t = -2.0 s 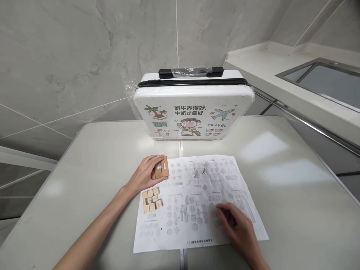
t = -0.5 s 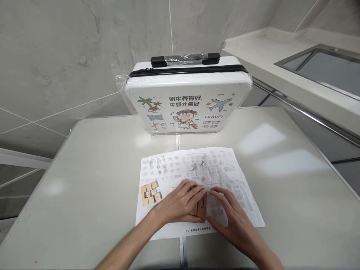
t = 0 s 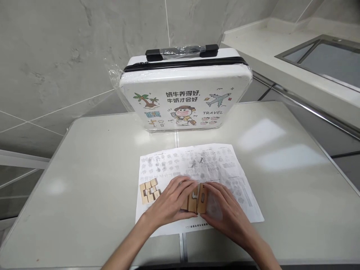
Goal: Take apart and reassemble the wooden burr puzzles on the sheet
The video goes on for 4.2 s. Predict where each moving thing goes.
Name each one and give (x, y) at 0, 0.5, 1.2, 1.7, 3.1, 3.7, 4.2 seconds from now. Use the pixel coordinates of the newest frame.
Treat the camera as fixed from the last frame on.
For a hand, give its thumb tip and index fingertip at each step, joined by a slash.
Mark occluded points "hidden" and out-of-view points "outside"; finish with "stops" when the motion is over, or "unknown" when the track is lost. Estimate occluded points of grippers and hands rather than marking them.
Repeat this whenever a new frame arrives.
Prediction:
brown wooden slat with closed slot: (203, 199) (209, 211) (205, 222) (196, 211) (185, 203) (202, 214) (198, 213)
brown notched wooden slat: (193, 200) (194, 194) (187, 194) (185, 196) (171, 197) (187, 213) (184, 208)
brown notched wooden slat: (185, 204) (185, 191) stops
left hand: (199, 217)/(201, 183) (200, 213)/(192, 177) (193, 197)/(191, 188) (178, 185)/(174, 181) (172, 190)/(174, 196) (188, 208)/(190, 212) (186, 203)/(187, 207)
right hand: (206, 209)/(205, 185) (224, 234)/(206, 193) (221, 251)/(201, 199) (195, 227)/(204, 197) (190, 217)/(189, 188) (195, 237)/(193, 191) (195, 236)/(195, 192)

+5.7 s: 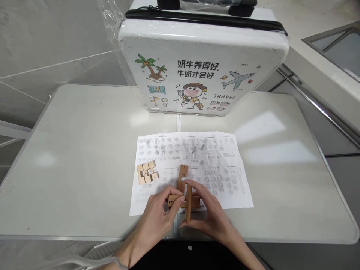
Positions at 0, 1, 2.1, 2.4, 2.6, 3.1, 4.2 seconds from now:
brown wooden slat with closed slot: (188, 202) (174, 192) (177, 205) (177, 206) (178, 205) (178, 207) (225, 147)
brown notched wooden slat: (183, 201) (170, 192) (176, 199) (177, 197) (178, 195) (179, 195) (224, 148)
brown notched wooden slat: (182, 177) (182, 175) (184, 202) (184, 206) (184, 204) (184, 204) (230, 149)
left hand: (186, 196)/(184, 202) (167, 191)/(168, 199) (171, 199)/(177, 196) (173, 197)/(178, 198) (174, 194)/(179, 193) (184, 215)/(181, 178) (160, 186)/(148, 163)
right hand: (180, 223)/(187, 183) (182, 190)/(182, 166) (184, 224)/(182, 185) (180, 226)/(184, 189) (180, 226)/(183, 191) (181, 221)/(185, 191) (219, 153)/(232, 143)

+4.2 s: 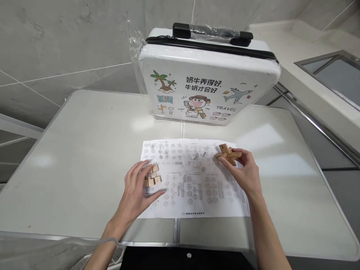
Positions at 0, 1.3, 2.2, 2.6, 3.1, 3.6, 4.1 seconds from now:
small pale wooden block puzzle: (152, 176) (153, 178) (174, 176) (173, 176) (171, 176) (169, 179) (166, 176)
left hand: (163, 188)/(154, 165) (161, 186)/(156, 165) (177, 191)/(177, 162) (171, 187)/(167, 165) (171, 188)/(167, 165) (173, 194)/(170, 170) (167, 188)/(163, 166)
right hand: (221, 160)/(233, 151) (240, 158)/(252, 148) (187, 188)/(183, 181) (179, 185)/(181, 181) (181, 179)/(173, 177) (177, 180)/(175, 176) (177, 180)/(178, 169)

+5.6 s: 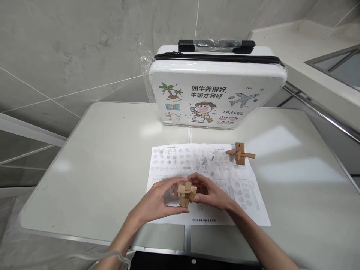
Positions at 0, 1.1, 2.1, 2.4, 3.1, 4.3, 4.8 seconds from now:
small pale wooden block puzzle: (186, 193) (188, 184) (223, 149) stops
left hand: (188, 211)/(188, 180) (186, 197)/(186, 171) (150, 154)/(151, 154) (150, 155)/(151, 155) (152, 156)/(154, 156) stops
right hand: (192, 201)/(186, 186) (194, 181)/(195, 200) (225, 150)/(219, 157) (207, 161)/(205, 167) (205, 160)/(202, 167) stops

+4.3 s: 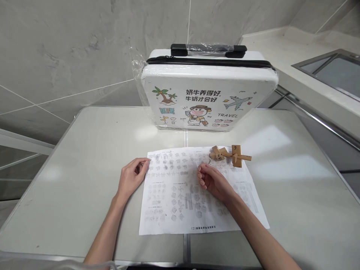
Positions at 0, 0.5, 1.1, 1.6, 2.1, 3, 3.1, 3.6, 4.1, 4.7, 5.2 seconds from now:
brown wooden slat with closed slot: (237, 156) (237, 156) (237, 156) (237, 152) (239, 151) (212, 181) (207, 186) (190, 175) (194, 180) (196, 170) (199, 168)
brown notched wooden slat: (234, 156) (234, 156) (234, 156) hidden hidden (206, 180) (201, 185) (186, 174) (190, 176) (190, 169) (196, 161)
brown notched wooden slat: (242, 157) (242, 157) (242, 157) (246, 158) (247, 157) (208, 188) (202, 193) (193, 176) (196, 178) (192, 179) (188, 178)
left hand: (148, 163)/(150, 163) (148, 164)/(150, 163) (148, 164)/(150, 163) (148, 164)/(150, 163) (148, 164)/(150, 163) (182, 191)/(178, 169) (197, 214)/(193, 168) (197, 196)/(188, 160) (198, 203)/(194, 164) (194, 191)/(189, 171) (189, 179)/(184, 176)
right hand: (202, 165)/(200, 172) (202, 166)/(200, 172) (215, 162)/(216, 174) (242, 154)/(236, 167) (240, 153)/(239, 165) (197, 187)/(199, 196) (194, 191)/(195, 199) (202, 177)/(191, 173) (199, 178)/(196, 179) (199, 176)/(196, 178) (204, 168)/(202, 170)

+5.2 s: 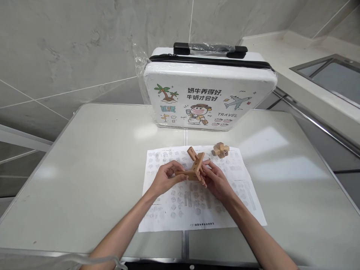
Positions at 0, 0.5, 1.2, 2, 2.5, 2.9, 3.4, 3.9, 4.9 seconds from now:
brown wooden slat with closed slot: (199, 166) (197, 163) (195, 165) (192, 181) (199, 180) (199, 179) (209, 173) (199, 175) (185, 174)
brown notched wooden slat: (196, 159) (195, 159) (192, 161) (188, 174) (188, 173) (188, 172) (184, 163) (185, 168) (179, 176)
brown notched wooden slat: (187, 175) (163, 154) stops
left hand: (189, 176)/(183, 173) (164, 153)/(163, 150) (163, 153)/(162, 153) (183, 171)/(185, 170) (183, 169)/(185, 169) (183, 169)/(186, 168) (178, 163)/(178, 163) (185, 171)/(182, 169) (190, 181)/(191, 165)
right hand: (204, 166)/(201, 168) (204, 165)/(201, 168) (201, 167)/(199, 171) (200, 185)/(193, 174) (200, 178)/(199, 175) (200, 177)/(199, 174) (208, 167)/(204, 168) (199, 169)/(199, 164) (194, 174)/(189, 168)

